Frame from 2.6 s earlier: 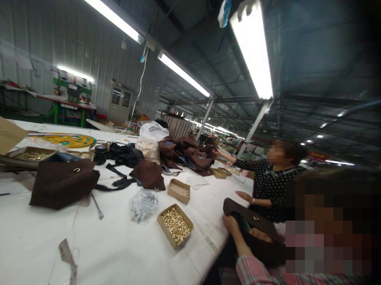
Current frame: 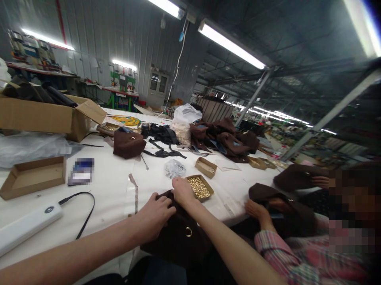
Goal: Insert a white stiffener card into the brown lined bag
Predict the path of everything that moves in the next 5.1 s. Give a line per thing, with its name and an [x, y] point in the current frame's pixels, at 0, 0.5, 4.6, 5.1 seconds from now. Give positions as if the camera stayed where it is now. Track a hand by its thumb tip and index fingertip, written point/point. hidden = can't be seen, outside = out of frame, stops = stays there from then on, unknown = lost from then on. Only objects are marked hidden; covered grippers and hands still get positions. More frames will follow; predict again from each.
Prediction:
brown bag with blue lining: [176, 234] [161, 228] [170, 217] [166, 210]
left hand: [165, 226]/[173, 217] [138, 216]/[157, 207] unknown
right hand: [173, 190]/[173, 185] [176, 250]/[171, 204] [168, 222]/[172, 217] unknown

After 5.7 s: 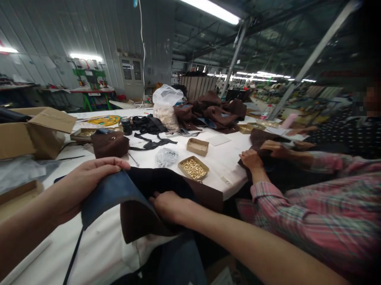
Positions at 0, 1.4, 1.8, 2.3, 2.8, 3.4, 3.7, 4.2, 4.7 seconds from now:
brown bag with blue lining: [149, 203] [167, 209] [168, 205] [169, 196] [165, 197] [162, 201] [162, 207] [157, 216] [149, 203]
left hand: [125, 167]/[126, 168] [159, 227]/[181, 207] [161, 222]/[181, 205] unknown
right hand: [160, 217]/[154, 207] [180, 171]/[179, 162] [183, 162]/[186, 156] [185, 162]/[180, 166] [184, 169]/[177, 171] [181, 178]/[174, 179] [183, 179]/[176, 181] [165, 196]/[165, 180] [184, 181]/[181, 180]

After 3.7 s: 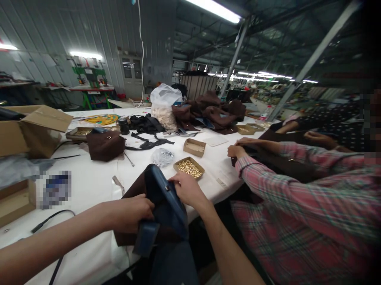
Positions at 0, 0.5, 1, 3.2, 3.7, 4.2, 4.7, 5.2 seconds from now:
brown bag with blue lining: [153, 208] [145, 218] [139, 204] hidden hidden [151, 211] [118, 229] [102, 240]
white stiffener card: hidden hidden hidden outside outside outside [153, 247] [129, 208]
left hand: [143, 231]/[149, 230] [139, 204]/[137, 212] [108, 169]/[109, 181] unknown
right hand: [176, 180]/[169, 181] [155, 197]/[157, 180] [177, 182]/[174, 180] outside outside [231, 258]/[223, 250] [161, 195]/[159, 195] [129, 166]/[130, 165]

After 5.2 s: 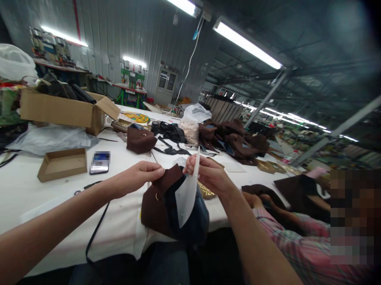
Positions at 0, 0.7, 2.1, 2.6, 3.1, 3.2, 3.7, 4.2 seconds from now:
brown bag with blue lining: [173, 207] [177, 203] [178, 199] [181, 197] [180, 197] [180, 197] [176, 203] [169, 203]
white stiffener card: [188, 194] [174, 202] [172, 207] [168, 207] [163, 210] stops
left hand: [167, 171]/[157, 185] [168, 167]/[158, 181] [175, 165]/[162, 177] [162, 165]/[154, 178] unknown
right hand: [194, 165]/[190, 164] [171, 188]/[170, 189] [158, 195]/[157, 190] [160, 199]/[162, 200] [160, 200]/[159, 203] [159, 200]/[159, 203] [159, 200]/[157, 203] [155, 204]/[152, 203]

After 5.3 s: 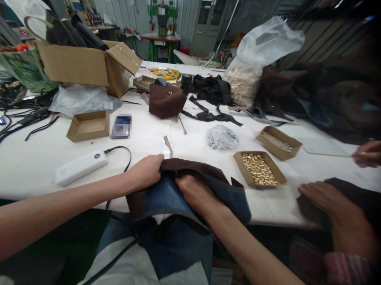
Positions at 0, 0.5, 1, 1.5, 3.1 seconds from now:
brown bag with blue lining: [185, 198] [173, 197] [177, 197] stops
left hand: [155, 169]/[162, 167] [158, 176]/[159, 173] [162, 175]/[161, 174] [162, 175]/[169, 174] [165, 177]/[173, 172]

